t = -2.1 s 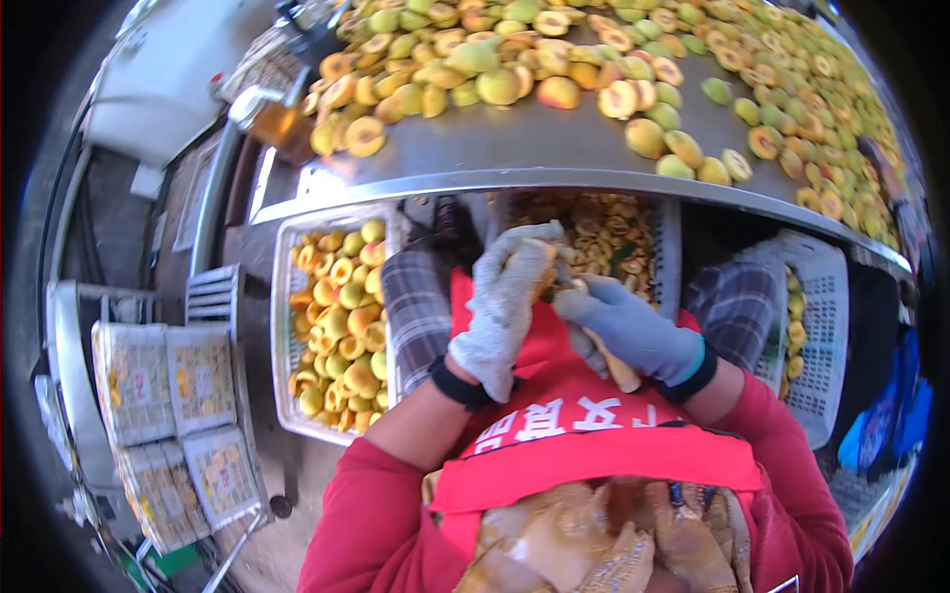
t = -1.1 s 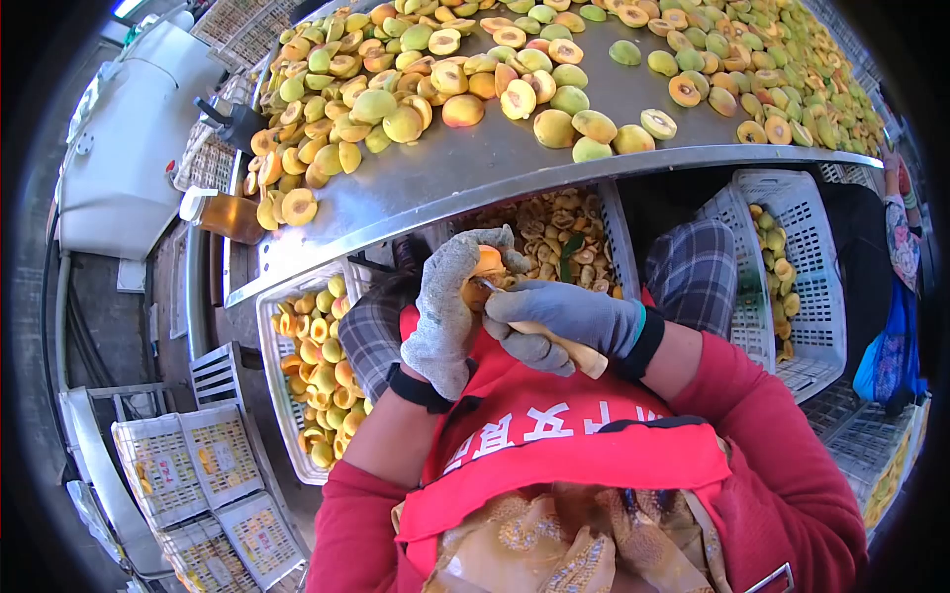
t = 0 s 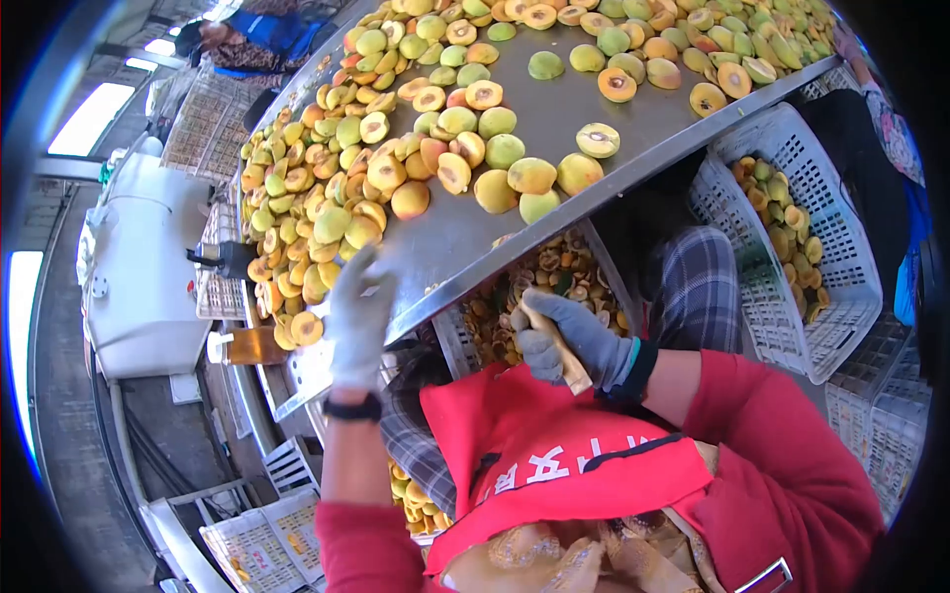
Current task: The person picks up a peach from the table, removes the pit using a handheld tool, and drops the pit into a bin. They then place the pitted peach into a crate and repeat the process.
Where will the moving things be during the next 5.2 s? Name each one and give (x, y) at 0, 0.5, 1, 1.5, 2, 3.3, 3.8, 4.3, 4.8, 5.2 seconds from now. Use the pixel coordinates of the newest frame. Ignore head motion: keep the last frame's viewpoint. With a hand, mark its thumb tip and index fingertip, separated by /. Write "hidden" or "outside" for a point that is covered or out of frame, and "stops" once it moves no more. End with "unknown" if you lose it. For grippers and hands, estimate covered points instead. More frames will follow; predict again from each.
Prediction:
wooden-handled pitting tool: (552, 338) (563, 313) (489, 366) (513, 410) (513, 414) (516, 439) (508, 407) (519, 429) (509, 435) (534, 369)
yellow-orange peach half: (494, 191) (463, 211) (448, 357) (436, 374) (451, 377) (446, 389) (456, 360) (463, 356) (445, 352) (337, 410)
left hand: (391, 279)/(370, 248) (483, 222)/(459, 197) (403, 351)/(451, 337) (386, 371)/(414, 339) (423, 375)/(422, 344) (456, 394)/(446, 365) (460, 366)/(458, 331) (468, 348)/(470, 324) (398, 346)/(425, 328) (291, 427)/(310, 390)
right hand: (528, 293)/(518, 322) (545, 274)/(531, 305) (477, 385)/(480, 378) (474, 393)/(487, 407) (473, 389)/(484, 404) (462, 435)/(479, 432) (465, 408)/(477, 403) (467, 419)/(491, 439) (466, 416)/(482, 438) (511, 303)/(505, 362)

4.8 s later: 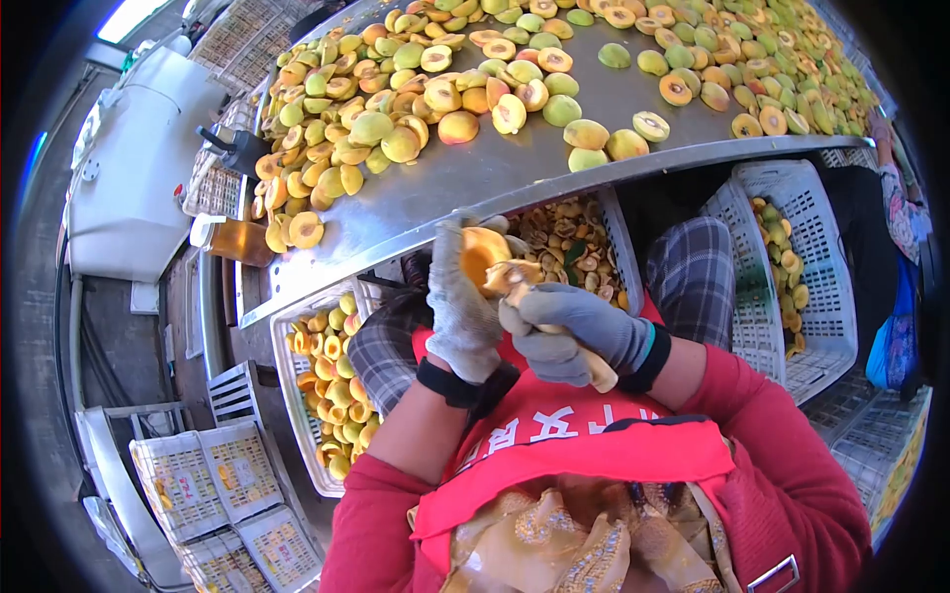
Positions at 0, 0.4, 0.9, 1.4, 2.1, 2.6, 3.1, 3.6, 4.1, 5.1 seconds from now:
wooden-handled pitting tool: (561, 332) (581, 288) (563, 280) (566, 270) (563, 294) (539, 302) (540, 325) (543, 328) (563, 341) (549, 134)
yellow-orange peach half: (482, 256) (330, 304) hidden hidden hidden hidden hidden hidden hidden hidden
yellow peach half: (401, 144) (401, 144) (401, 144) (427, 145) (477, 260) (493, 273) (500, 276) (498, 264) (506, 282) hidden
left hand: (447, 227)/(474, 222) (278, 306)/(312, 272) (372, 184)/(358, 162) (442, 144)/(422, 131) (437, 237)/(473, 228) (453, 251)/(490, 240) (483, 252)/(496, 240) (491, 245)/(501, 232) (486, 252)/(524, 239) (248, 363)/(246, 363)
right hand: (518, 303)/(528, 332) (565, 221)/(550, 273) (554, 214)/(538, 257) (570, 203)/(553, 245) (534, 263)/(534, 287) (514, 291)/(517, 308) (503, 305)/(510, 317) (505, 306)/(509, 321) (503, 314)/(511, 337) (514, 134)/(527, 132)

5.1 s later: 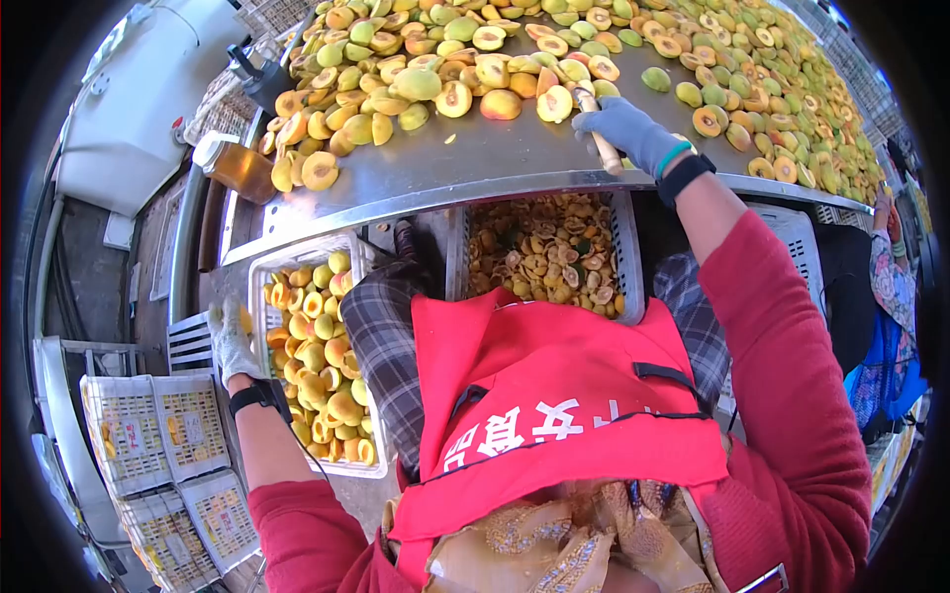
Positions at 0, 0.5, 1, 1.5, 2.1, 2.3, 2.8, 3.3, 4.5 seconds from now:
wooden-handled pitting tool: (597, 130) (559, 141) (559, 141) (559, 141) (559, 141) (550, 138) (641, 151) (645, 165) (541, 260)
pale yellow peach half: (554, 104) (554, 104) (554, 104) (554, 104) (554, 104) (554, 104) (554, 104) (569, 125) (499, 247)
left hand: (228, 299)/(224, 302) (489, 279)/(486, 266) (521, 302)/(522, 293) (516, 413)/(496, 427) (495, 254)/(504, 224) (394, 264)/(395, 233) (484, 145)/(476, 126) (583, 132)/(575, 107) (460, 224)/(503, 205)
right hand: (573, 120)/(580, 122) (582, 244)/(578, 239) (578, 341)/(572, 321) (590, 407)/(597, 427) (597, 138)/(591, 128) (536, 150)/(540, 141) (655, 160)/(662, 113) (661, 140)/(639, 135) (534, 278)/(545, 256)

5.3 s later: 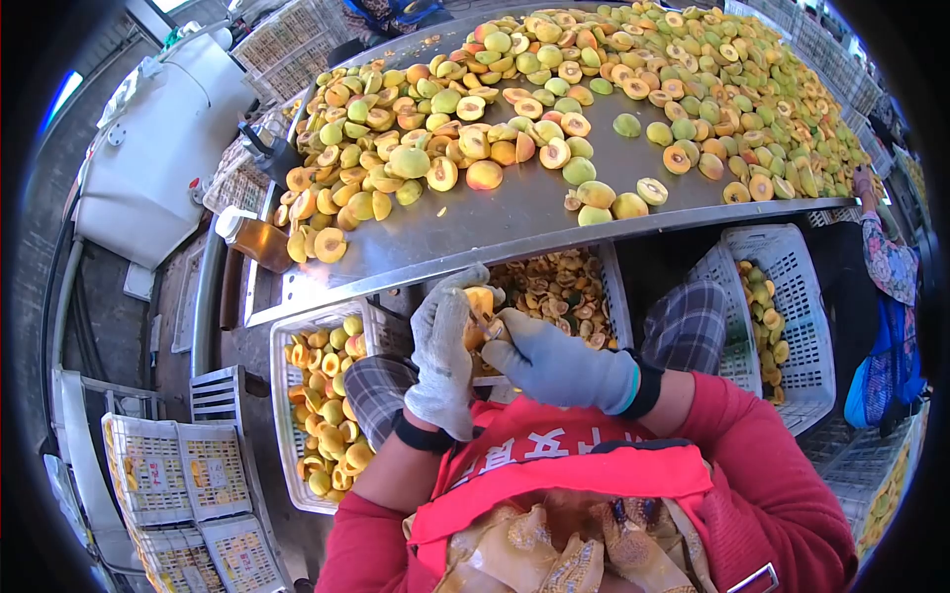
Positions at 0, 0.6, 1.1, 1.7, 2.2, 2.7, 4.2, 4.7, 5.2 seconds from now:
wooden-handled pitting tool: (500, 334) (552, 363) (575, 305) (603, 295) (615, 274) (561, 278) (593, 319) (597, 312) (637, 284)
pale yellow peach half: (477, 314) (499, 302) (529, 250) hidden hidden hidden hidden hidden hidden
yellow-green blushed peach half: (595, 194) (595, 194) (595, 194) (595, 194) (508, 199) (512, 281) (543, 276) hidden hidden
green peach half: (594, 216) (594, 216) (594, 216) (594, 216) (531, 222) (521, 225) stops
left hand: (452, 295)/(479, 276) (493, 272)/(513, 276) (505, 217)/(532, 228) (482, 200)/(469, 169) (528, 203)/(521, 187) (490, 242)/(528, 250) (533, 237)/(551, 243) (386, 270)/(364, 253) (623, 209)/(644, 200)
right hand: (488, 347)/(494, 334) (505, 331)/(501, 354) (572, 268)/(562, 291) (590, 257)/(581, 282) (614, 238)/(600, 255) (558, 285)/(545, 278) (577, 279)/(575, 311) (587, 276)/(578, 302) (629, 245)/(622, 272)

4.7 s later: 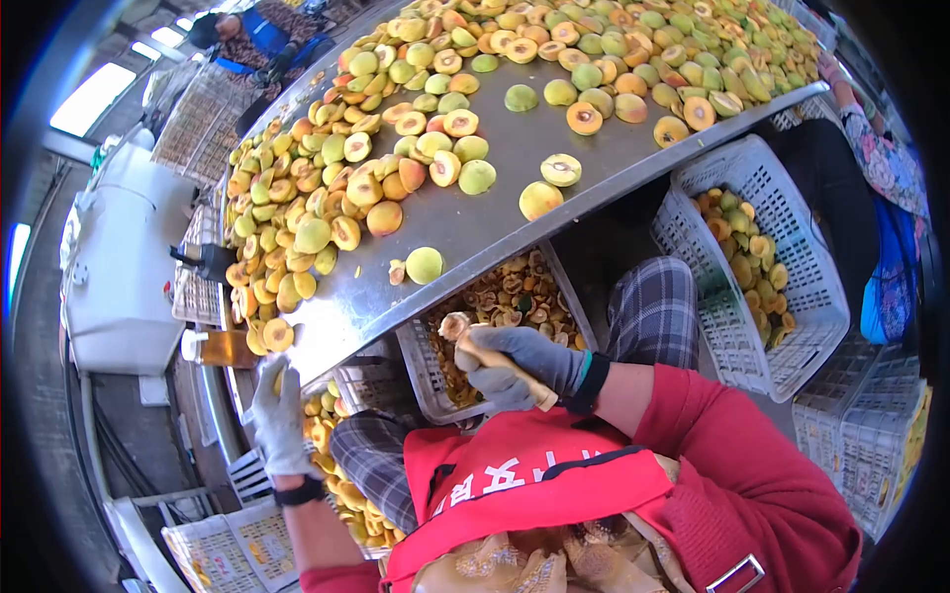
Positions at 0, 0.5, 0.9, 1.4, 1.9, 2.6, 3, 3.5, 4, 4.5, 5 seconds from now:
wooden-handled pitting tool: (502, 363) (532, 325) (519, 332) (484, 340) (477, 353) (491, 380) (494, 378) (482, 381) (491, 357) (478, 358) (487, 364)
yellow blushed peach half: (540, 200) (542, 201) (442, 228) (429, 316) (438, 320) (455, 327) (393, 333) hidden hidden hidden hidden
green peach half: (425, 265) (425, 265) (425, 265) (425, 265) (425, 265) (425, 265) (425, 265) (425, 265) (387, 264) (409, 332) (419, 338)
left hand: (302, 375)/(286, 359) (522, 213)/(545, 192) (452, 238)/(440, 216) (387, 315)/(413, 275) (409, 307)/(417, 287) (433, 308)/(453, 295) (367, 320)/(376, 302) (334, 334)/(319, 322) (381, 256)/(392, 247) (365, 313)/(391, 293) (393, 314)/(411, 297)
right hand: (475, 332)/(470, 366) (506, 288)/(502, 327) (491, 298)/(486, 331) (455, 333)/(453, 349) (447, 344)/(440, 347) (452, 355)/(462, 387) (462, 346)/(470, 380) (446, 358)/(459, 389) (456, 334)/(464, 365) (445, 341)/(444, 357) (447, 355)/(451, 375)

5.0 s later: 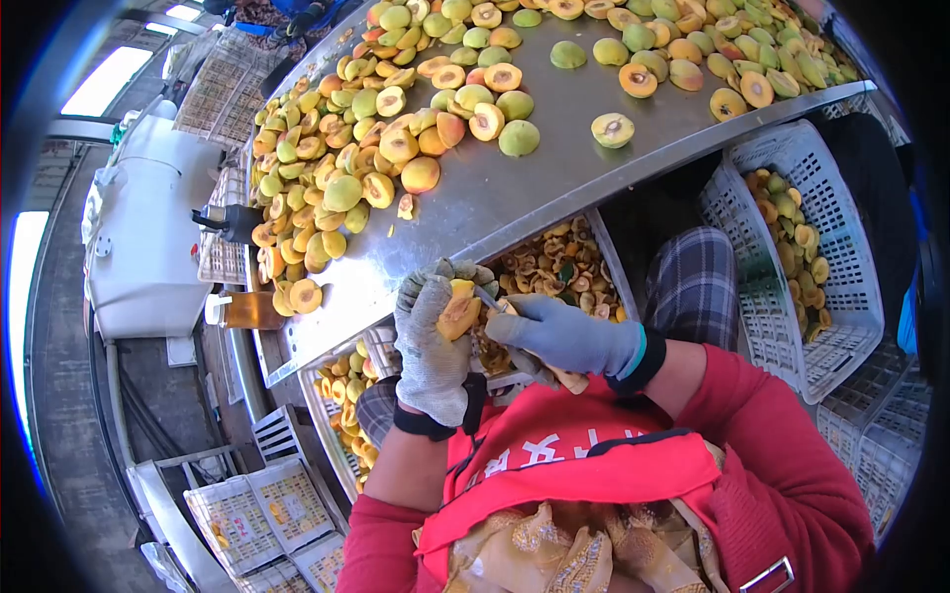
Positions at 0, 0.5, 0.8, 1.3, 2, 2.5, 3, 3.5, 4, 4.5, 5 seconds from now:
wooden-handled pitting tool: (531, 341) (525, 360) (532, 363) (531, 355) (529, 356) (540, 351) (537, 364) (513, 342) (516, 334) (517, 374) (513, 361)
green peach half: (457, 308) (470, 310) (478, 310) (471, 290) (494, 308) (487, 291) (341, 351) hidden hidden hidden hidden
pale green peach half with pit: (612, 130) (612, 130) (612, 130) (612, 130) (612, 130) (612, 130) (612, 130) (612, 130) (479, 181) (452, 335) (459, 343)
left hand: (429, 282)/(449, 262) (451, 280)/(468, 262) (467, 282)/(484, 268) (482, 270)/(489, 265) (499, 277)/(506, 277) (458, 259)/(479, 252) (333, 342)/(324, 321) (558, 153)/(560, 107) (495, 187)/(493, 174) (426, 331)/(446, 307) (422, 330)/(450, 306)
right hand: (488, 329)/(490, 350) (484, 337)/(492, 365) (488, 342)/(498, 371) (486, 335)/(493, 357) (488, 345)/(498, 358) (499, 324)/(501, 352) (493, 346)/(504, 370) (505, 369)/(517, 368) (510, 350)/(517, 356) (478, 356)/(490, 378) (477, 350)/(487, 365)

